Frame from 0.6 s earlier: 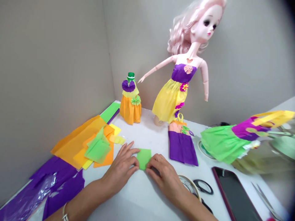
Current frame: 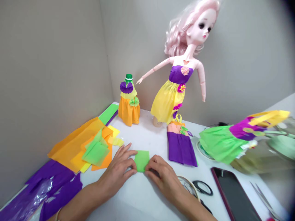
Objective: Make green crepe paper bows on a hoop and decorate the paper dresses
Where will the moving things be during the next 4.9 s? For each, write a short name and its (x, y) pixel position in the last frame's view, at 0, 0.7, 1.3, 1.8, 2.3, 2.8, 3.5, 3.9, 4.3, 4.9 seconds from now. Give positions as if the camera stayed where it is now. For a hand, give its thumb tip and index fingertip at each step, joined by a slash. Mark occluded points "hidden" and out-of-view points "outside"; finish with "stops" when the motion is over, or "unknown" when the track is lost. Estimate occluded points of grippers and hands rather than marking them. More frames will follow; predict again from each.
left hand: (133, 168)/(134, 172) (134, 167)/(135, 170) (133, 167)/(134, 170) (135, 167)/(136, 170) (137, 165)/(137, 168) (135, 165)/(136, 168) (133, 165)/(136, 171) (132, 166)/(136, 170) (140, 189)/(146, 176) (142, 201)/(143, 178)
right hand: (148, 171)/(146, 174) (148, 170)/(147, 173) (149, 168)/(147, 173) (150, 170)/(148, 174) (151, 168)/(149, 173) (151, 167)/(150, 171) (152, 171)/(151, 176) (155, 174)/(150, 177) stops

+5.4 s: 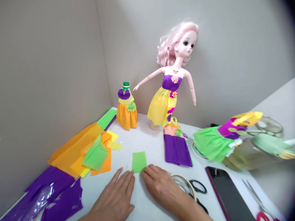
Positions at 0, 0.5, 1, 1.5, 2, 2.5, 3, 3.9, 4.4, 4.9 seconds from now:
left hand: (134, 200)/(136, 179) (133, 174)/(128, 182) (132, 174)/(136, 174) (132, 171)/(136, 172) (133, 171)/(135, 173) (136, 171)/(138, 173) (136, 172)/(137, 174) (134, 167)/(135, 171) stops
right hand: (146, 180)/(143, 181) (145, 179)/(145, 181) (147, 176)/(143, 176) (156, 166)/(152, 173) (151, 170)/(146, 173) (149, 172)/(148, 176) (146, 174)/(145, 177) (149, 170)/(147, 175) (150, 173)/(149, 178) (151, 178)/(149, 181)

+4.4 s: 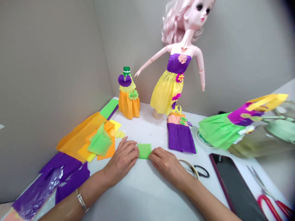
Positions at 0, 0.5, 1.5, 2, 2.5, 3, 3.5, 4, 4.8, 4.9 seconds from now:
left hand: (135, 155)/(138, 159) (137, 156)/(138, 159) (138, 154)/(142, 150) (135, 155)/(141, 159) (141, 158)/(143, 159) (140, 156)/(142, 160) (139, 156)/(140, 159) (139, 154)/(139, 156) (137, 154)/(138, 159) (137, 154)/(138, 159)
right hand: (153, 160)/(152, 164) (154, 164)/(153, 166) (154, 166)/(151, 166) (158, 164)/(153, 165) (153, 160)/(152, 163) (149, 163)/(148, 161) (152, 160)/(150, 165) (154, 159)/(152, 163) (156, 166)/(152, 166) (157, 167)/(152, 167)

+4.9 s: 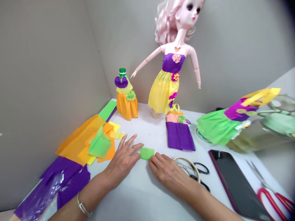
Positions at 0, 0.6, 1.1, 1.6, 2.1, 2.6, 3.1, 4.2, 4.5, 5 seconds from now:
left hand: (137, 155)/(138, 159) (137, 170)/(148, 159) (133, 166)/(139, 161) (144, 156)/(145, 162) (145, 158)/(146, 161) (145, 158)/(145, 160) (144, 156)/(145, 158) (143, 155)/(142, 158) (142, 155)/(142, 158) (140, 156)/(141, 160)
right hand: (157, 167)/(152, 167) (160, 170)/(153, 166) (160, 170)/(155, 171) (163, 159)/(163, 164) (156, 166)/(153, 168) (155, 158)/(154, 162) (154, 161)/(152, 164) (153, 158)/(150, 161) (154, 158)/(153, 161) (155, 158)/(153, 162)

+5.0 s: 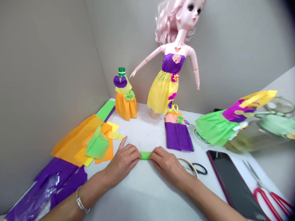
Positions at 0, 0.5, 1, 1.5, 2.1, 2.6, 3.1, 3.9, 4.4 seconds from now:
left hand: (138, 157)/(139, 160) (135, 157)/(138, 162) (142, 173)/(145, 162) (138, 172)/(141, 162) (137, 171)/(139, 162) (143, 161)/(146, 158) (143, 158)/(145, 161) (141, 157)/(142, 158) (140, 156)/(140, 159)
right hand: (154, 158)/(152, 163) (153, 161)/(154, 166) (154, 162)/(155, 167) (164, 156)/(161, 158) (158, 169)/(152, 167) (157, 162)/(155, 165) (153, 161)/(151, 162) (153, 158)/(150, 161) (154, 158)/(154, 162)

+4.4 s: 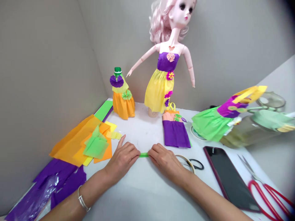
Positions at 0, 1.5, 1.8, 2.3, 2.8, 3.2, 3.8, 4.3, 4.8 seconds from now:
small green crepe paper piece: (144, 155) (144, 154) (145, 155) (144, 155) (144, 155) (144, 155) (146, 155) (145, 159) (144, 161)
left hand: (138, 154)/(139, 157) (141, 170)/(141, 162) (142, 169)/(141, 161) (141, 171)/(139, 158) (133, 160)/(141, 153) (133, 159)/(139, 149) (136, 153)/(144, 156) (141, 158)/(142, 160) (141, 158)/(142, 162)
right hand: (152, 155)/(152, 160) (148, 174)/(139, 161) (148, 176)/(139, 160) (157, 168)/(148, 160) (158, 165)/(151, 163) (154, 163)/(152, 163) (157, 161)/(152, 162) (149, 162)/(146, 162) (151, 158)/(147, 164)

